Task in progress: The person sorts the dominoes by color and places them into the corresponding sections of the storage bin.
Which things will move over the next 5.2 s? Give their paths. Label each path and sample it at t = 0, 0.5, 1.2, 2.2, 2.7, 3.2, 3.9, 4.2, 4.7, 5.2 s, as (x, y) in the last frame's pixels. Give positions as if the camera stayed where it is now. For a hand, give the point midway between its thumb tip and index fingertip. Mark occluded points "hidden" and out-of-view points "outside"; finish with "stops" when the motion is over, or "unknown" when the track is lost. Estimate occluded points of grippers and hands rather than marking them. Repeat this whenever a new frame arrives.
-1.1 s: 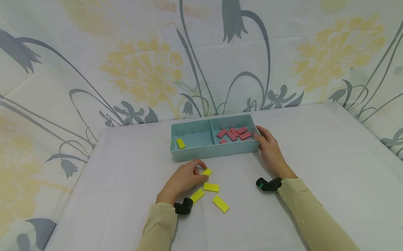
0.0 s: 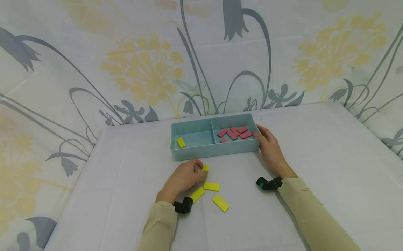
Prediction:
yellow domino: (205, 169) (203, 171) (202, 165) (183, 143) (181, 145) hidden hidden hidden hidden hidden
left hand: (207, 171) (205, 169) (203, 163) (183, 144) (181, 145) (184, 148) (186, 147) (189, 151) (201, 162) (209, 173)

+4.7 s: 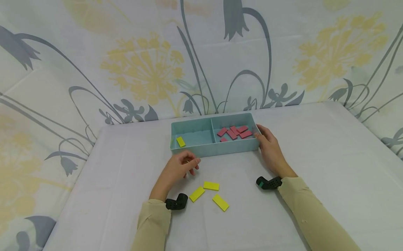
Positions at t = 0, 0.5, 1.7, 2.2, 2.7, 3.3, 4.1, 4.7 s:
yellow domino: (212, 185) (212, 185) (212, 186) (212, 178) (206, 166) (198, 152) (190, 141) (189, 139)
left hand: (201, 161) (209, 172) (213, 187) (214, 180) (209, 166) (201, 154) (197, 146) (197, 145)

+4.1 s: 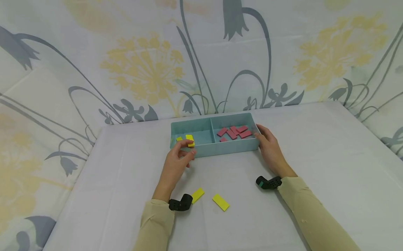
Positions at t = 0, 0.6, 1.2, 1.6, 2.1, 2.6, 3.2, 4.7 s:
yellow domino: (190, 141) (189, 139) (201, 136) stops
left hand: (197, 146) (197, 145) (197, 145) (197, 144) (203, 155) (208, 177) (205, 188) (203, 185)

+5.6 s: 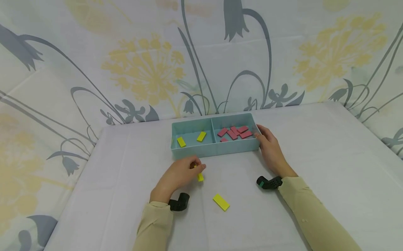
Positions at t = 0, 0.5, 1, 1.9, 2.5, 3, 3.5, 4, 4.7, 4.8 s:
yellow domino: (200, 176) (200, 152) (193, 142) (204, 143) stops
left hand: (205, 168) (200, 151) (194, 144) (194, 146) (197, 149) (213, 174) (217, 185) (222, 189) stops

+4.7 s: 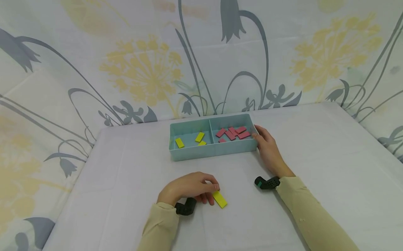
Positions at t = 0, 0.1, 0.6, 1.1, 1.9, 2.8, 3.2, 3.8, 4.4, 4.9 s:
yellow domino: (220, 199) (220, 199) (217, 199) (215, 200) (205, 170) (195, 148) (191, 142) (188, 138) (179, 139) (179, 139)
left hand: (220, 190) (219, 189) (219, 191) (218, 190) (206, 164) (193, 146) (191, 144) (189, 141) (188, 142) (176, 140)

